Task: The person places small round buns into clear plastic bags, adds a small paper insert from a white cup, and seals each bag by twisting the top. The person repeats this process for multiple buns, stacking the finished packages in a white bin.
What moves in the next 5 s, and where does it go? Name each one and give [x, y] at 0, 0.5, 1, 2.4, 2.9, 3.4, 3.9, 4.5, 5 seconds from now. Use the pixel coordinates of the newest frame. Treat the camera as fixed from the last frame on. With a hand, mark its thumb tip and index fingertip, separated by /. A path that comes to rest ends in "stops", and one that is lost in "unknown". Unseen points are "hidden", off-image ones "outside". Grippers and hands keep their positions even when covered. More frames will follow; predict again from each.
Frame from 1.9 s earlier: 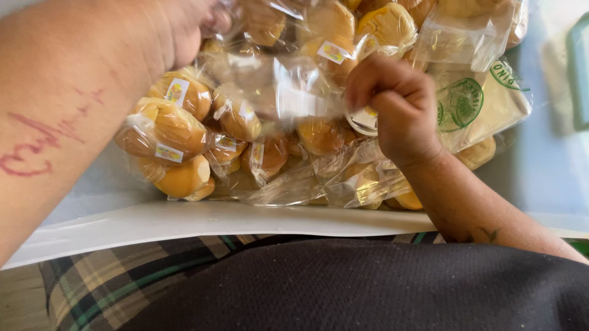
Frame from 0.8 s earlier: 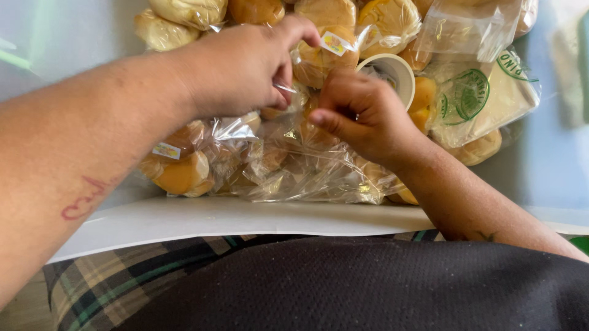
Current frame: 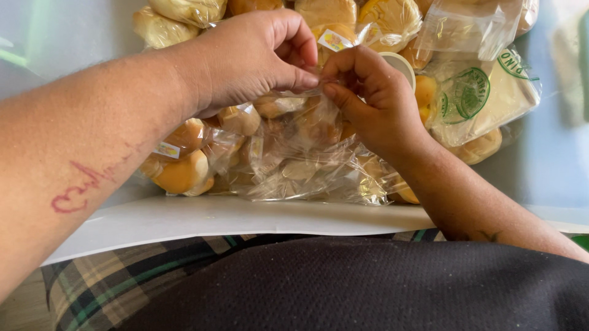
clear plastic bag: [299, 129] [298, 125] [289, 119] [303, 128] [308, 157] [286, 154] [297, 169] [301, 168] [296, 163]
bagged bun with label: [179, 138] [179, 138] [179, 138] [179, 138] [179, 138] [179, 138] [179, 138] [179, 138] [138, 58]
bagged golden bun: [182, 171] [182, 171] [182, 171] [182, 171] [182, 171] [182, 171] hidden hidden [172, 161]
left hand: [317, 84]/[314, 69] [312, 65]/[309, 67] [326, 70]/[308, 64] [333, 29]/[322, 77] [289, 66]/[280, 106] [238, 119]/[240, 111] [239, 203]/[259, 180] [268, 195]/[273, 191] [225, 163]/[240, 131]
right hand: [326, 89]/[344, 103] [334, 80]/[337, 84] [333, 89]/[333, 78] [406, 63]/[331, 77] [327, 143]/[332, 161] [298, 137]/[320, 156] [306, 177]/[328, 173] [306, 177]/[327, 170] [306, 173]/[325, 169]

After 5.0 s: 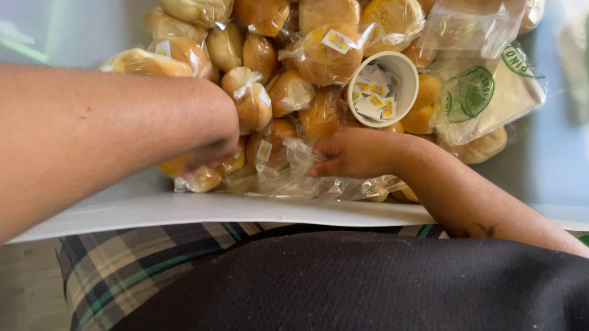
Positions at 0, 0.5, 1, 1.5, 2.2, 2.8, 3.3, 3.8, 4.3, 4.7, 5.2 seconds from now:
clear plastic bag: [299, 165] [294, 168] [313, 161] [290, 151] [304, 147] [313, 155] [319, 158] [293, 143] [294, 142] [318, 109] [322, 125]
round bun with yellow filling: hidden hidden hidden hidden [364, 65] [346, 104] [324, 164] [291, 145] [294, 145] [319, 111] [322, 130]
small paper insert: hidden hidden hidden hidden hidden hidden hidden hidden [387, 89] [389, 76] [365, 51]
bagged bun with label: [147, 64] [167, 112] [188, 163] stops
right hand: [309, 175]/[328, 171] [303, 175]/[318, 171] [364, 113]/[368, 116] [410, 182]/[412, 161] [415, 38]/[349, 47] [365, 80]/[341, 90] [351, 99]/[331, 116] [385, 119]/[381, 95] [390, 84]/[398, 76] [396, 70]/[402, 65] [375, 49]/[379, 38]

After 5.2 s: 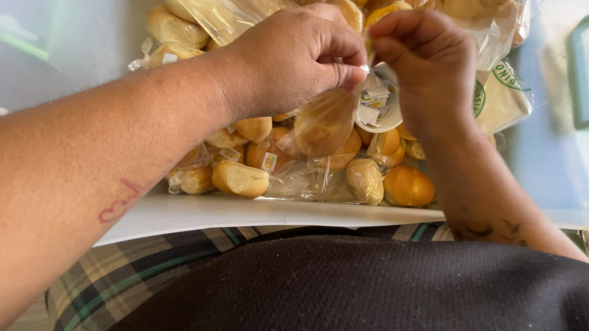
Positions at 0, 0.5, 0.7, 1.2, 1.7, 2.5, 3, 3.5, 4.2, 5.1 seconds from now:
clear plastic bag: [324, 120] [312, 119] [325, 123] [309, 95] [317, 83] [321, 103] [281, 124] [322, 112] [301, 122] [323, 107]
round bun with yellow filling: [324, 124] [307, 126] [323, 130] [309, 103] [329, 86] [321, 106] [280, 127] [321, 113] [304, 125] [323, 111]
small paper insert: [369, 46] [308, 121] [314, 149] [284, 123] hidden hidden hidden hidden hidden [322, 139]
left hand: [358, 77]/[350, 82] [353, 66]/[349, 68] [341, 70]/[327, 68] [317, 37]/[280, 73] [297, 45]/[299, 57] [305, 75]/[294, 77] [342, 49]/[315, 86] [342, 79]/[338, 75] [324, 56]/[322, 61] [326, 69]/[313, 60]
right hand: [379, 44]/[384, 34] [350, 115]/[327, 107] [349, 113]/[345, 110] [373, 76]/[378, 84] [357, 196]/[292, 124] [324, 99]/[346, 108] [340, 79]/[343, 73] [360, 55]/[356, 50] [330, 79]/[316, 80] [335, 77]/[342, 64]

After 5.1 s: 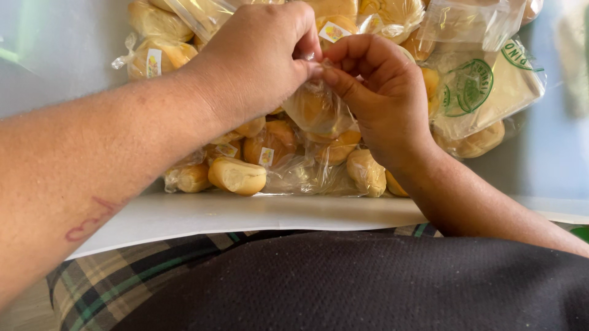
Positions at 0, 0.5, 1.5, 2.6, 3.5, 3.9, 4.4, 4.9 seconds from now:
clear plastic bag: [318, 103] [310, 107] [336, 87] [281, 113] [284, 139] [298, 120] [312, 121] [301, 120]
round bun with yellow filling: [318, 108] [310, 110] [336, 91] [281, 116] [284, 142] [298, 122] [312, 124] [301, 122]
small paper insert: [318, 136] [316, 125] hidden hidden [280, 133] [290, 132] [316, 142] [321, 132]
left hand: [319, 64]/[305, 56] [325, 58]/[320, 50] [336, 58]/[351, 60] [301, 62]/[296, 72] [331, 63]/[333, 63] [318, 60]/[316, 59] [298, 84]/[305, 87] [298, 81]/[306, 85]
right hand: [328, 73]/[335, 59] [326, 73]/[324, 66] [347, 65]/[350, 57] [302, 116]/[309, 110] [333, 62]/[323, 59] [314, 74]/[315, 76] [319, 94]/[323, 91] [312, 95]/[320, 75]

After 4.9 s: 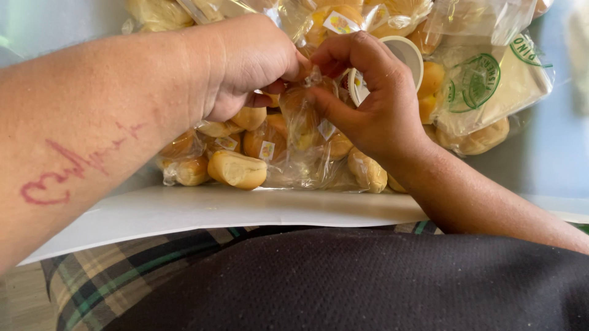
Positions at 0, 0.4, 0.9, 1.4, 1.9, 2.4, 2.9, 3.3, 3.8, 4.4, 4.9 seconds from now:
clear plastic bag: [306, 115] [301, 109] [76, 114] [176, 170] stops
round bun with yellow filling: [306, 118] [301, 111] [73, 118] [179, 171] stops
small paper insert: [327, 128] [295, 129] [88, 141] [186, 154] stops
clear plastic bag: [239, 9] [239, 9] [251, 37] [297, 48] [315, 33] [313, 68] [290, 69] [295, 99] [313, 113] [315, 146] [335, 165]
clear plastic bag: hidden hidden hidden hidden hidden hidden hidden hidden hidden [293, 34] [225, 103]
left hand: [303, 76]/[311, 80] [306, 71]/[308, 75] [201, 70]/[203, 65] [303, 23]/[311, 17] [306, 16]/[308, 14] [300, 74]/[320, 7] [277, 20]/[283, 17] [260, 56]/[252, 30] [336, 72]/[333, 70] [307, 2]/[330, 32] [288, 62]/[273, 65]
right hand: [317, 90]/[326, 69] [328, 82]/[342, 82] [351, 55]/[357, 63] [346, 69]/[362, 39] [373, 42]/[390, 18] [346, 70]/[357, 45] [413, 27]/[429, 6] [431, 23]/outside [396, 45]/[392, 13] [339, 124]/[328, 112] [333, 108]/[328, 99]

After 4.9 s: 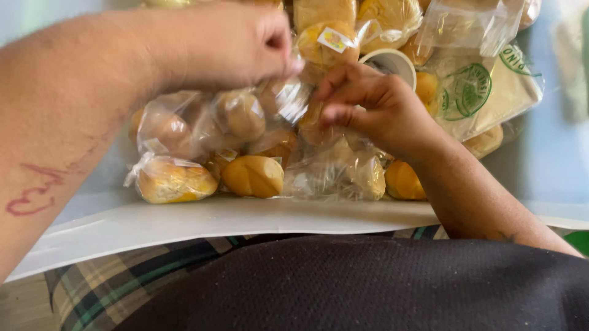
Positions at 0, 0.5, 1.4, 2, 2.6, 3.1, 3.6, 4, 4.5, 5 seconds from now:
clear plastic bag: [221, 115] [365, 93] [246, 147] [248, 124] [269, 124] [323, 92] [331, 128] [243, 133] [222, 145] [221, 146]
left hand: [282, 74]/[268, 77] [346, 42]/[346, 42] [325, 92]/[316, 71] [329, 76]/[325, 81] [337, 55]/[330, 68] [342, 15]/[322, 62] [348, 35]/[309, 85] [331, 87]/[298, 116] [293, 134]/[275, 130] [282, 141]/[269, 131]
right hand: [327, 117]/[322, 109] [308, 149]/[297, 111] [332, 89]/[332, 73] [339, 91]/[337, 90] [340, 89]/[330, 92] [404, 74]/[379, 118] [390, 47]/[363, 81] [368, 123]/[392, 145] [370, 162]/[383, 161] [368, 166]/[385, 163]

